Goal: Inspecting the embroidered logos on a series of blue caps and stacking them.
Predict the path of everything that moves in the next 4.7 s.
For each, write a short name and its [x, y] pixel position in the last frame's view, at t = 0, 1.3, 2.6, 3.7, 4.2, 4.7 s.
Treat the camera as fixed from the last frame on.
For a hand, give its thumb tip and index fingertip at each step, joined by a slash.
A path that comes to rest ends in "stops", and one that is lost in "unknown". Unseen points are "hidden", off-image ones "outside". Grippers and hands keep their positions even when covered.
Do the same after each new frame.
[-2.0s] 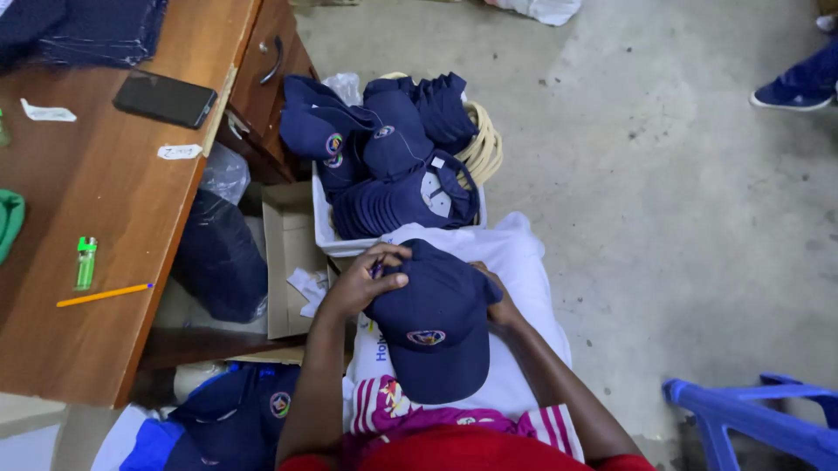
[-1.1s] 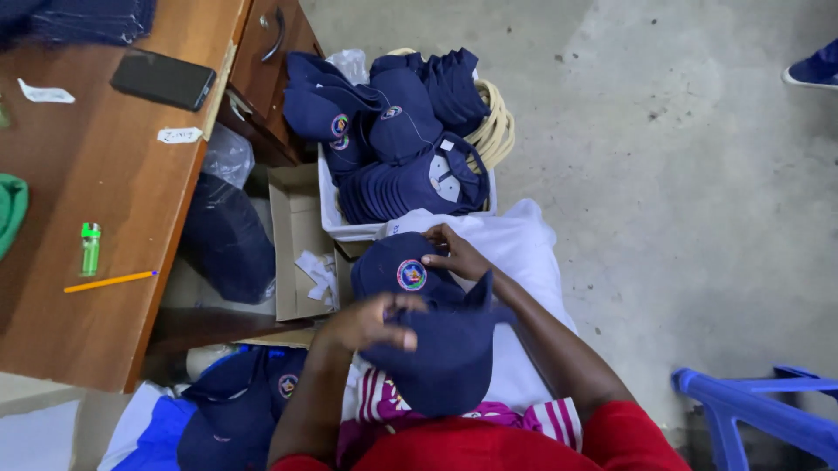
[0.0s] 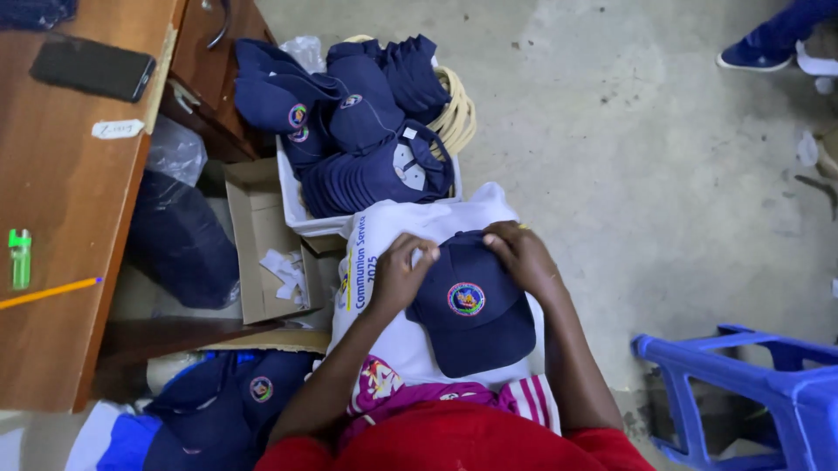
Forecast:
small purple thread snips: [415, 259] [427, 277] [421, 285] [448, 277] [445, 284] [430, 262]
left hand: [436, 251]/[435, 247] [433, 285]/[429, 255] [426, 291]/[429, 261] [454, 289]/[451, 270] [449, 290]/[451, 266] [452, 275]/[432, 260]
right hand: [481, 236]/[476, 233] [459, 274]/[457, 272] [453, 273]/[455, 274] [462, 266]/[461, 270] [471, 252]/[463, 233] [529, 270]/[525, 289]

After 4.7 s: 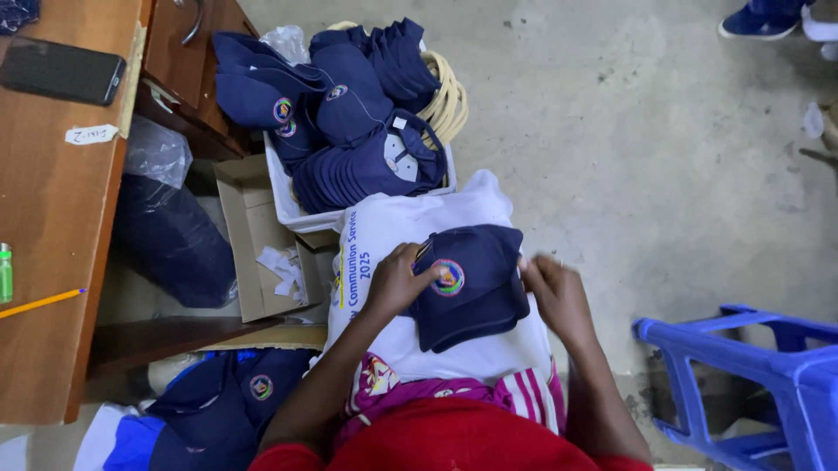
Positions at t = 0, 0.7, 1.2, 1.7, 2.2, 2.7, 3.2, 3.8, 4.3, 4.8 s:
navy cap with round embroidered logo: [467, 284] [472, 279] [470, 285] [470, 282] [468, 282] [467, 281] [451, 249] [417, 266] stops
small purple thread snips: [422, 256] hidden hidden [439, 283] [455, 284] [442, 288] [428, 294] [441, 305] [389, 285] [403, 284]
left hand: [444, 269]/[425, 254] [451, 278]/[457, 281] [458, 275]/[458, 272] [446, 290]/[451, 268] [454, 292]/[459, 286] [451, 289]/[456, 280] [425, 295]/[425, 285] [470, 326]/[452, 282] [395, 296]/[383, 266] [411, 293]/[399, 276]
right hand: [522, 261]/[520, 281] [461, 337]/[460, 319] [474, 294]/[470, 267] [470, 280]/[477, 279] [470, 274]/[474, 272] [476, 262]/[474, 265] [506, 231]/[519, 218] [468, 275]/[438, 284] [441, 288]/[433, 254] [445, 292]/[436, 255]

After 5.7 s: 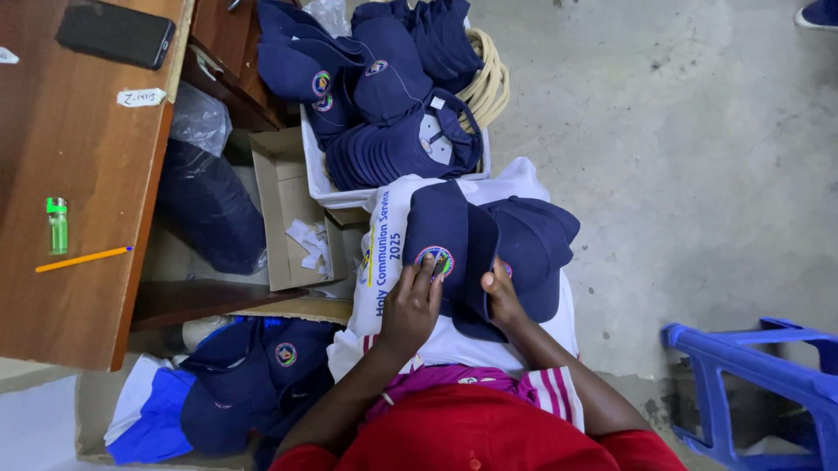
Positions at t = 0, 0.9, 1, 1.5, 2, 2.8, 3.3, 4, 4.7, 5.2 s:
small purple thread snips: [436, 267] [432, 263] [434, 264] [432, 266] [416, 259] stops
left hand: [441, 276]/[431, 257] [433, 273]/[429, 257] [437, 273]/[431, 257] [433, 274]/[431, 260] [422, 270]/[430, 248] [417, 266]/[432, 251] stops

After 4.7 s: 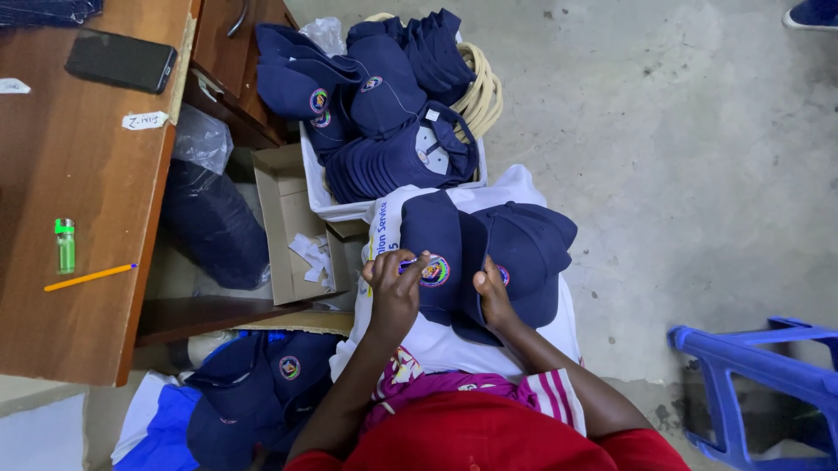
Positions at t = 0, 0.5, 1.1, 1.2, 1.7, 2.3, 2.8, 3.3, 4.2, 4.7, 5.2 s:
small purple thread snips: [411, 263] [408, 264] [423, 274] [425, 275] [424, 277] [423, 278] [422, 271] [369, 266] [399, 275] [395, 278] [406, 276]
left hand: [417, 269]/[430, 256] [414, 266]/[427, 255] [431, 281]/[423, 263] [434, 281]/[425, 263] [433, 280]/[423, 264] [435, 277]/[424, 264] [428, 271]/[423, 261] [383, 263]/[370, 248] [411, 286]/[416, 269] [407, 288]/[414, 275] [416, 284]/[418, 268]
right hand: [476, 270]/[464, 242] [479, 272]/[463, 248] [468, 281]/[462, 248] [468, 280]/[462, 246] [467, 284]/[459, 245] [469, 284]/[461, 245] [463, 277]/[459, 240] [472, 265]/[463, 240] [477, 254]/[451, 263] stops

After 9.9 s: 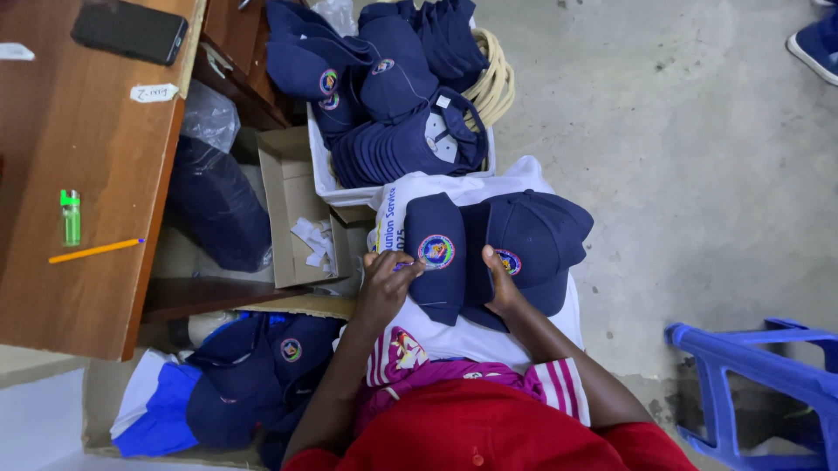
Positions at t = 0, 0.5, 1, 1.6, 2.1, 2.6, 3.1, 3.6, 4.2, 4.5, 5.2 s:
left hand: [417, 271]/[426, 265] [423, 276]/[429, 264] [420, 274]/[428, 263] [421, 270]/[425, 269] [416, 265]/[423, 268] [419, 273]/[424, 267] [414, 273]/[424, 270] [407, 268]/[409, 251] [408, 258]/[416, 248] [433, 277]/[419, 241] [392, 256]/[387, 230]
right hand: [481, 242]/[453, 249] [479, 247]/[455, 252] [481, 245]/[458, 252] [479, 249]/[462, 255] [485, 255]/[473, 245] [475, 246]/[453, 248] [473, 247]/[456, 248] [485, 275]/[464, 250] [487, 289]/[476, 239] [487, 283]/[482, 238] [489, 279]/[483, 232]

